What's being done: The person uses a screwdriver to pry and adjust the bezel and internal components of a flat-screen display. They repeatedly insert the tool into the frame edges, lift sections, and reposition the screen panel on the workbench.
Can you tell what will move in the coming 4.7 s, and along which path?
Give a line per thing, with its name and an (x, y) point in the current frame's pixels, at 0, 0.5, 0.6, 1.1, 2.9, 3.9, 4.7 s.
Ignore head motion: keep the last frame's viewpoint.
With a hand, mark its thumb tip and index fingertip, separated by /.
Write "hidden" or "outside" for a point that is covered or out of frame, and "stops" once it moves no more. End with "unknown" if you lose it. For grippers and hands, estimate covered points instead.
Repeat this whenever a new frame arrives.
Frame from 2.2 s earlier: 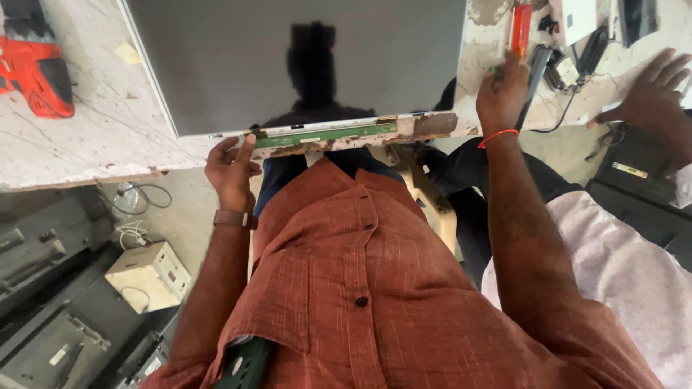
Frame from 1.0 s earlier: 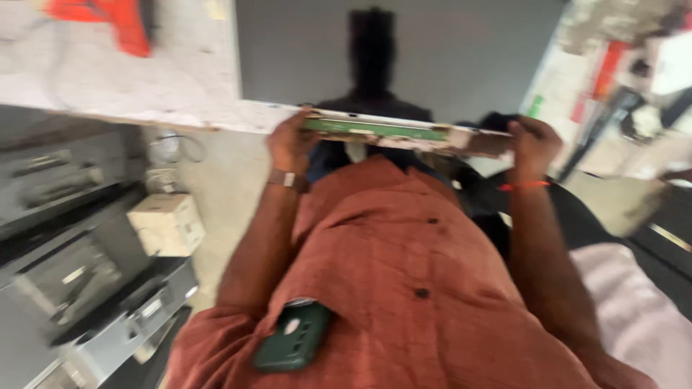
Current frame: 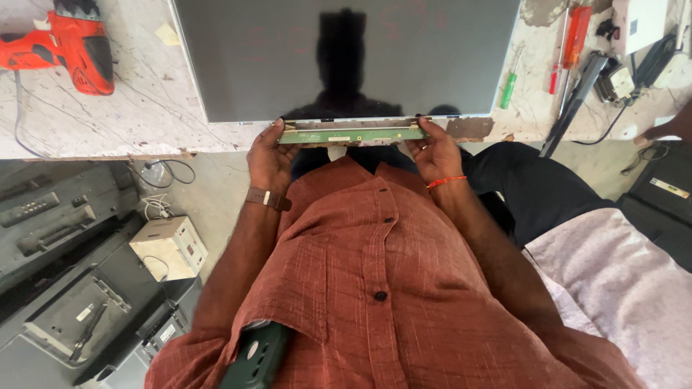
dark LCD glass panel with green circuit strip: (346, 52) (355, 43) (355, 41) (369, 19) outside hidden hidden
left hand: (277, 122)/(280, 123) (270, 122)/(270, 126) (265, 117)/(269, 122) (262, 96)/(257, 111) (574, 136)/(505, 128) unknown
right hand: (424, 120)/(426, 120) (443, 124)/(442, 122) (446, 125)/(447, 122) (397, 112)/(391, 76) outside outside outside

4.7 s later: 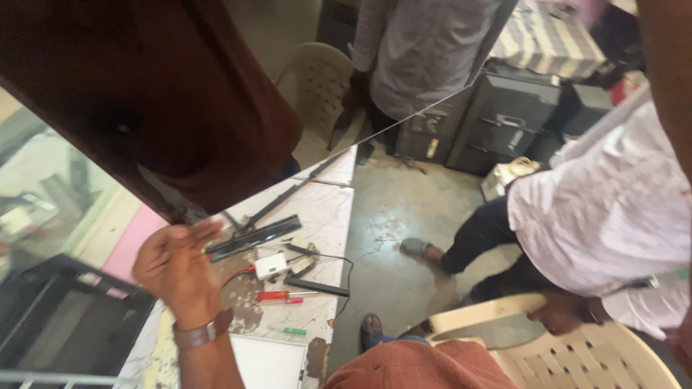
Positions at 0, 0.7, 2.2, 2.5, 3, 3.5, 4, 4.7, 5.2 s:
dark LCD glass panel with green circuit strip: (254, 70) (346, 4) (419, 51) (396, 71) (380, 96) (389, 113) (388, 133) (406, 150) (371, 103)
left hand: (177, 228)/(182, 225) (282, 207)/(284, 206) (420, 81)/(420, 87) (410, 124)/(405, 125) (391, 169)/(394, 167) (378, 179)/(387, 184) (372, 202)/(385, 206) (387, 211)/(394, 225) (419, 230)/(402, 228)
right hand: (408, 67)/(404, 43) (463, 8)/outside (429, 90)/(429, 85) (410, 121)/(412, 94) (510, 195)/(505, 201) (497, 188)/(495, 189) (464, 195)/(462, 198) (474, 185)/(481, 204) (424, 204)/(417, 185)

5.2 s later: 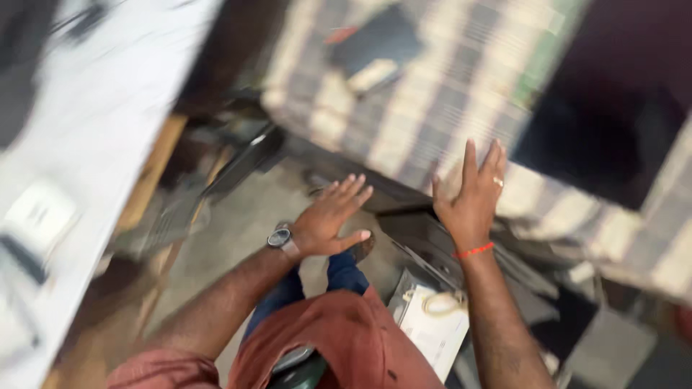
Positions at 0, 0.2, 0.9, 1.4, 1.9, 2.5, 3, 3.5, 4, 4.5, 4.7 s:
left hand: (368, 239)/(370, 189) (344, 222)/(337, 182) (292, 227)/(308, 229) (253, 302)/(290, 288) (242, 357)/(273, 329) (192, 325)/(202, 319) (81, 311)/(81, 310) (80, 279)/(81, 281) outside outside outside
right hand: (436, 179)/(474, 140) (412, 161)/(419, 115) (296, 130)/(279, 115) (177, 207)/(193, 188) (42, 303)/(43, 287) (32, 252)/(18, 236) (45, 213)/(4, 182) (26, 192)/outside outside outside outside

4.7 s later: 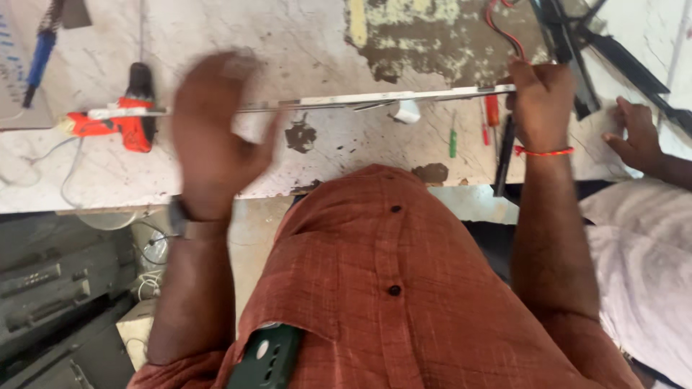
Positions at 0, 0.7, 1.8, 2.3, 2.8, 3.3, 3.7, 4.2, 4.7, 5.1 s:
white backlight panel assembly: (314, 104) (380, 116) (375, 124) (371, 141) (382, 137) (380, 136) (385, 140) (373, 146) (381, 147) (380, 144)
small green-handled screwdriver: (453, 139) (453, 139) (551, 149) (553, 177) (546, 177) (545, 179) hidden hidden hidden hidden
left hand: (279, 106)/(252, 73) (398, 115)/(398, 104) (443, 117)/(444, 100) (485, 129)/(498, 117) (480, 132)/(494, 120) (479, 133)/(489, 122) (484, 134)/(477, 134) (484, 131)/(483, 132) stops
right hand: (518, 62)/(509, 86) (448, 137)/(469, 132) (514, 149)/(520, 129) (509, 153)/(525, 128) (503, 155)/(518, 133) (503, 154)/(518, 134) (513, 161)/(518, 134) (528, 156)/(523, 134) (504, 162)/(511, 141) (499, 162)/(507, 140)

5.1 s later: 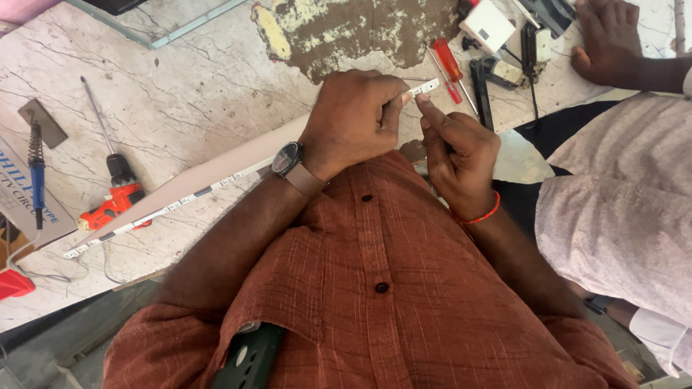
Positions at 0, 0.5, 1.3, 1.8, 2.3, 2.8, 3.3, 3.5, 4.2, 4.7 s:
white backlight panel assembly: (243, 164) (247, 166) (373, 95) (407, 84) (411, 88) (414, 88) (414, 90) (414, 90) (412, 86) (420, 86)
small green-handled screwdriver: hidden hidden (432, 120) (445, 136) (446, 135) (441, 138) (438, 139) hidden hidden hidden
left hand: (400, 99)/(402, 100) (404, 97)/(401, 103) (402, 91)/(406, 82) (380, 87)/(416, 71) (377, 93)/(427, 71) (380, 93)/(432, 69) (380, 94)/(431, 70) (380, 98)/(430, 72) (381, 94)/(421, 74) (386, 94)/(420, 67)
right hand: (424, 121)/(420, 97) (442, 118)/(420, 94) (429, 124)/(422, 98) (428, 122)/(424, 93) (428, 118)/(428, 91) (425, 122)/(423, 92) (421, 123)/(424, 94) (425, 119)/(433, 89) (442, 108)/(425, 92) (446, 106)/(435, 91)

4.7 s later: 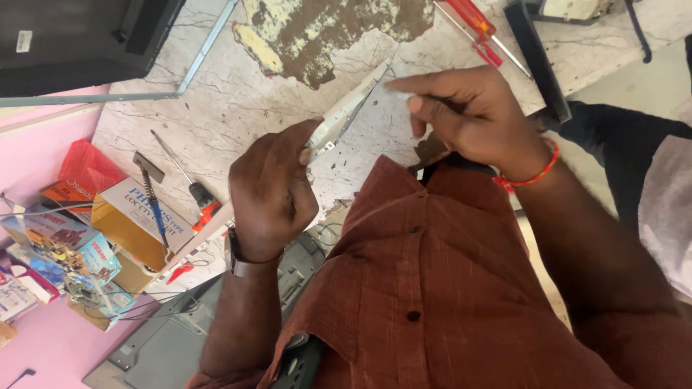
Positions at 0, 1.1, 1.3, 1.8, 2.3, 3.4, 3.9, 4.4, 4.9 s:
white backlight panel assembly: (330, 132) (341, 124) (340, 125) (342, 125) (336, 126) (144, 363) (188, 352) (213, 368) (222, 366)
small green-handled screwdriver: hidden (414, 111) (414, 112) (413, 94) (412, 76) (331, 231) outside outside outside
left hand: (295, 161)/(308, 123) (315, 143)/(324, 119) (315, 146)/(324, 119) (316, 147)/(324, 123) (304, 150)/(301, 133) outside (166, 346)/(167, 308) (172, 352)/(189, 328) (181, 340)/(197, 304)
right hand: (408, 109)/(386, 95) (394, 106)/(377, 87) (394, 108)/(378, 88) (404, 93)/(382, 86) (388, 100)/(378, 61) (303, 241)/(291, 216) outside outside outside

